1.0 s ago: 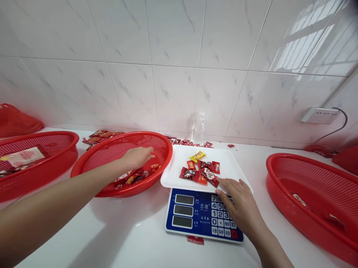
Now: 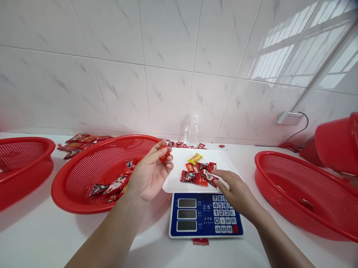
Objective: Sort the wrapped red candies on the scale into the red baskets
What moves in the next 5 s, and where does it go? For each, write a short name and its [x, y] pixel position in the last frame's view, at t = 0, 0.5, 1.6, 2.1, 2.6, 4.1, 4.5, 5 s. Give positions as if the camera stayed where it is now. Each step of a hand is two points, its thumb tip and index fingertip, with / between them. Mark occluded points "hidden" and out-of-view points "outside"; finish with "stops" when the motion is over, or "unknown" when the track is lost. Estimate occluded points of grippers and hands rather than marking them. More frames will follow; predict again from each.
red candy with gold lettering: [164, 155] [165, 161] [167, 162] [170, 165] [173, 166] [176, 168] stops
bunch of red and yellow candies: [199, 171] [199, 173] [198, 176] [199, 173] [203, 174] [203, 164] [191, 169] [192, 170]
left hand: [168, 152]/[166, 143] [169, 154]/[168, 145] [172, 155]/[171, 146] [174, 156]/[174, 149] [178, 157]/[178, 151] [181, 159]/[181, 153] stops
right hand: [216, 180]/[211, 173] [200, 160]/[192, 156] [201, 170]/[196, 169] [189, 187]/[186, 183] [203, 173]/[200, 168] [199, 167]/[198, 160] [187, 176]/[185, 170] [191, 176]/[187, 169]

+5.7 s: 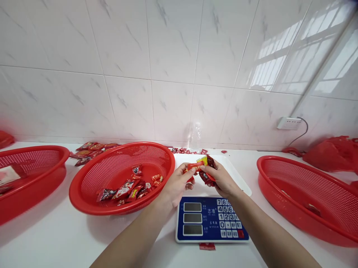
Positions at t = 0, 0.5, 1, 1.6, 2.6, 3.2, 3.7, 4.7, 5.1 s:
red candy with gold lettering: [192, 166] [190, 160] [200, 156] [202, 161] [201, 161] [199, 161] [200, 160] [193, 159] [198, 162]
bunch of red and yellow candies: [208, 170] [215, 166] [220, 162] [220, 164] [218, 165] [216, 166] [218, 164] [300, 174] hidden
left hand: [197, 168]/[196, 168] [190, 160]/[188, 160] [205, 156]/[205, 154] [207, 161]/[207, 162] [209, 161]/[206, 165] [207, 160]/[206, 167] [206, 160]/[207, 165] [200, 158]/[197, 148] [202, 167]/[200, 158]
right hand: [201, 166]/[201, 166] [211, 157]/[207, 161] [217, 154]/[213, 155] [214, 158]/[213, 158] [212, 160]/[212, 160] [210, 162]/[209, 161] [211, 160]/[210, 158] [291, 173]/[296, 173] unknown

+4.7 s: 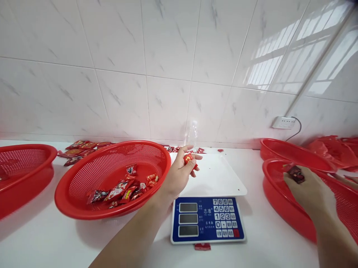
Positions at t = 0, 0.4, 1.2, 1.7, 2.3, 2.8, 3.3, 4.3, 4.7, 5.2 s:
red candy with gold lettering: [189, 159] [194, 163] [213, 168] [209, 176] [206, 182] stops
dark red wrapped candy: hidden hidden hidden hidden hidden hidden hidden [157, 180] [175, 158] [195, 177]
left hand: [197, 159]/[194, 148] [198, 167]/[197, 158] [217, 176]/[208, 153] [179, 148]/[178, 145] [136, 205]/[143, 181] [142, 175]/[140, 171] [149, 164]/[146, 164] [151, 190]/[152, 186] [171, 152]/[171, 150] unknown

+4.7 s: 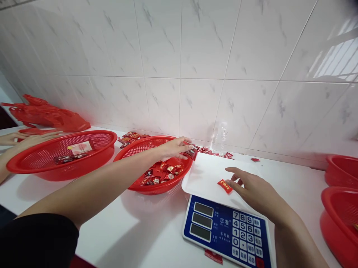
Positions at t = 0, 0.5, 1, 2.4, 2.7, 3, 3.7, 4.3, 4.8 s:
dark red wrapped candy: [192, 153] [210, 176] stops
bunch of red wrapped candies: hidden hidden [172, 173] [203, 169] [220, 167] stops
red candy with white label: hidden hidden hidden hidden hidden hidden [170, 179] [196, 171] [199, 174]

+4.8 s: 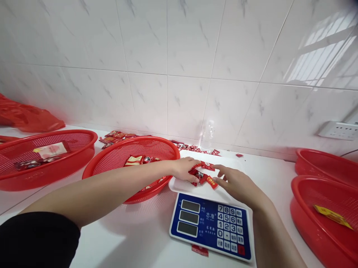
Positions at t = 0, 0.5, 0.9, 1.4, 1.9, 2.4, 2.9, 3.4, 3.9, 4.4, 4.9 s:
red candy with gold lettering: [211, 182] [213, 177] [214, 174] [216, 169] [214, 170] [216, 180] [218, 188] [220, 188] [216, 189] [216, 214] [216, 214]
red candy with white label: [186, 174] [189, 178] [192, 181] stops
left hand: [200, 183]/[202, 164] [214, 184]/[209, 160] [207, 154]/[203, 157] [204, 162]/[202, 161] [208, 168]/[211, 174] [214, 181]/[206, 191] [216, 187]/[207, 198] [215, 185]/[208, 198] [218, 193]/[206, 202] [220, 202]/[203, 206] [219, 202]/[203, 207]
right hand: [215, 177]/[211, 168] [214, 179]/[210, 169] [215, 181]/[210, 174] [218, 168]/[213, 169] [215, 175]/[212, 173] [211, 191]/[222, 201] [208, 196]/[229, 206] [212, 201]/[229, 208] [218, 203]/[216, 192] [218, 214]/[215, 204] [218, 214]/[215, 204]

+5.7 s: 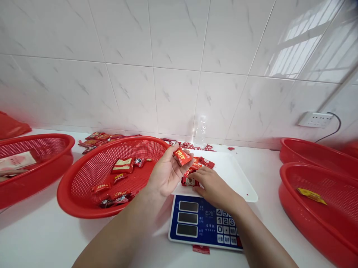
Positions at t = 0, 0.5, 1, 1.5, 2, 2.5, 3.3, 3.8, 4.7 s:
red candy with gold lettering: [182, 156] [185, 168] [175, 166] [170, 164] [180, 168] hidden hidden hidden hidden
dark red wrapped candy: [199, 175] [199, 175] [199, 175] [199, 175] [199, 175] [199, 175] [199, 175] [190, 171] [194, 157]
bunch of red wrapped candies: [200, 163] [200, 163] [200, 163] [189, 161] [178, 165] [182, 174] [176, 160] [175, 159] [195, 179]
red candy with white label: [190, 181] [209, 158] [178, 158] [173, 155] [181, 160] hidden hidden hidden hidden
left hand: [179, 146]/[180, 149] [190, 151]/[191, 154] [177, 145]/[179, 151] [172, 144]/[174, 148] [182, 150]/[183, 153] [190, 153]/[195, 155] [184, 151]/[182, 147] [182, 151]/[180, 147] [202, 165]/[202, 156]
right hand: [196, 186]/[188, 183] [210, 164]/[209, 159] [202, 166]/[202, 153] [190, 175]/[187, 168] [202, 154]/[201, 159] [191, 163]/[184, 156] [197, 180]/[199, 159] [193, 172]/[191, 167] [198, 148]/[202, 156]

